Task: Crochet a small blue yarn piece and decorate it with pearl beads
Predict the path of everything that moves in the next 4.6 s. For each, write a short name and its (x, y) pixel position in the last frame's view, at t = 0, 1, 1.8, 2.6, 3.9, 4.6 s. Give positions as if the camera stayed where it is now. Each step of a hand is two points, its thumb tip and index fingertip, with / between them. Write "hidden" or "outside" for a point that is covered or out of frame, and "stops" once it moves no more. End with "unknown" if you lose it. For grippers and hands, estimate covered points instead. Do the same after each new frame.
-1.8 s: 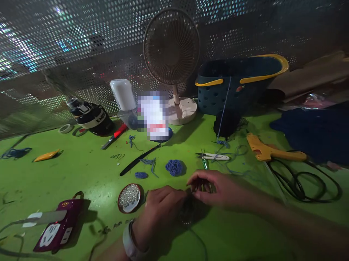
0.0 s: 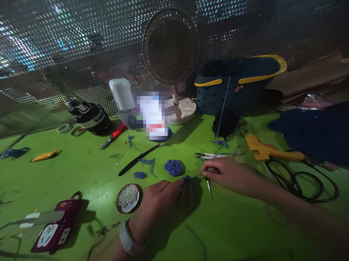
small blue crochet piece with pearl loop: (187, 188) (186, 186) (186, 195) (182, 190) (179, 197) (188, 201)
left hand: (181, 193)/(185, 183) (180, 188)/(179, 190) (185, 193)/(184, 198) (182, 198)/(188, 196) (184, 197)/(183, 191) (181, 193)/(185, 187)
right hand: (202, 173)/(205, 178) (199, 169)/(201, 173) (195, 173)/(194, 176) (192, 215)/(181, 218) (189, 196)/(178, 183) (192, 195)/(181, 189)

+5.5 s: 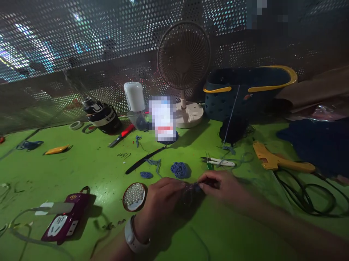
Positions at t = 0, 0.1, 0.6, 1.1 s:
small blue crochet piece with pearl loop: (192, 191) (193, 188) (196, 184) (192, 181)
left hand: (182, 192)/(189, 189) (181, 189)/(187, 188) (178, 185)/(181, 189) (178, 176)/(176, 180)
right hand: (199, 186)/(197, 190) (202, 183)/(200, 187) (211, 178)/(214, 185) (207, 179)/(208, 184)

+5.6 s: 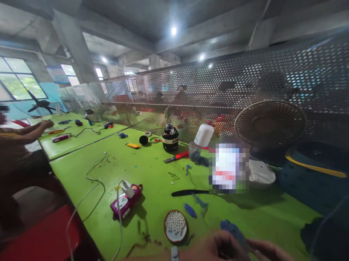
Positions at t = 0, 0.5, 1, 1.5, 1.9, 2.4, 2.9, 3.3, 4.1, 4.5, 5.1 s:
small blue crochet piece with pearl loop: hidden hidden (251, 257) (249, 259) (248, 253) (247, 254) (227, 224) (235, 230) (235, 230) (242, 248) (245, 249)
white thread snips: hidden outside outside outside outside outside outside outside outside outside (282, 259)
left hand: outside (248, 256)/(241, 247) outside/(243, 258) (240, 242)/(239, 252) (239, 241)/(232, 258) (247, 259)/(250, 258) (228, 224)/(225, 228) (241, 237)/(235, 239) (233, 227)/(239, 247) (243, 244)/(241, 259) (241, 243)/(237, 258)

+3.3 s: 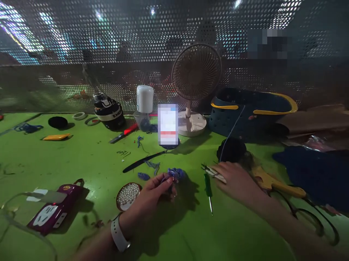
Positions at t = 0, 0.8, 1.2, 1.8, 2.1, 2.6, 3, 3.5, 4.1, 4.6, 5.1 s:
small blue crochet piece with pearl loop: (173, 176) (173, 176) (180, 185) (182, 184) (181, 183) (177, 180) (178, 184) (179, 184) (179, 186) (180, 182) (182, 185)
white thread snips: (215, 174) (204, 182) (196, 189) (201, 178) (199, 180) (189, 194) (187, 192) (186, 195) (185, 194) (187, 193) (193, 186)
left hand: (176, 180)/(175, 182) (170, 175)/(178, 186) (178, 184)/(179, 193) (177, 183)/(176, 194) (175, 181)/(176, 189) (171, 182)/(171, 191) (173, 188)/(172, 199) (175, 194)/(173, 204) (176, 196)/(172, 206) (175, 195)/(174, 203) (186, 205)/(189, 207)

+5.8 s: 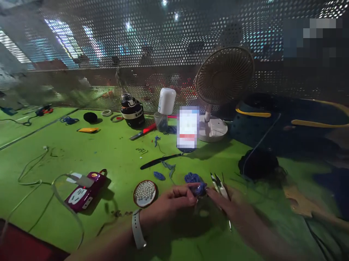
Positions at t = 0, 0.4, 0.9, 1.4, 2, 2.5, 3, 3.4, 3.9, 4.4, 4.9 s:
small blue crochet piece with pearl loop: (200, 191) (197, 184) (197, 186) (200, 195) (202, 191) (198, 190) (199, 189) (198, 186) (200, 190) (201, 190) (199, 185)
white thread snips: (220, 188) (216, 198) (213, 206) (216, 199) (218, 194) (218, 190) (216, 188) (213, 203) (211, 204) (209, 200) (220, 191)
left hand: (198, 203)/(196, 206) (191, 187)/(190, 194) (198, 194)/(199, 205) (199, 213)/(191, 216) (197, 188)/(195, 198) (200, 197)/(196, 202) (197, 194)/(194, 199) (196, 194)/(192, 197) (198, 202)/(194, 203) (199, 205)/(197, 207) (199, 207)/(196, 208)
right hand: (206, 189)/(208, 197) (200, 198)/(206, 206) (195, 207)/(200, 216) (203, 200)/(197, 190) (203, 195)/(202, 195) (202, 191)/(203, 192) (203, 189)/(206, 192) (206, 192)/(209, 212) (203, 195)/(204, 211) (201, 199)/(205, 213) (207, 191)/(207, 192)

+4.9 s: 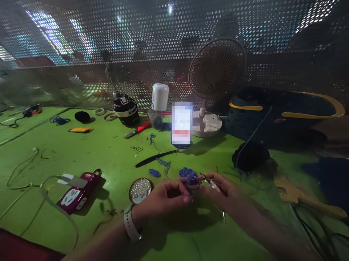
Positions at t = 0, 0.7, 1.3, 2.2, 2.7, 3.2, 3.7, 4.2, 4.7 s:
small blue crochet piece with pearl loop: (193, 180) (203, 178) (187, 177) (194, 190) (199, 194) (197, 200) (199, 196) (199, 200) (197, 200)
white thread snips: (212, 184) (220, 191) (212, 177) (205, 173) stops
left hand: (192, 201)/(189, 202) (186, 183)/(186, 187) (183, 177)/(182, 174) (194, 196)/(190, 178) (195, 198)/(194, 182) (195, 202)/(188, 203) (194, 198)/(193, 192) (197, 204)/(194, 190) (196, 202)/(194, 188)
right hand: (200, 186)/(200, 186) (206, 187)/(204, 183) (208, 176)/(205, 169) (196, 191)/(197, 197) (197, 186)/(200, 200) (197, 185)/(201, 201) (199, 185)/(204, 200) (193, 189)/(199, 201) (194, 190)/(195, 201)

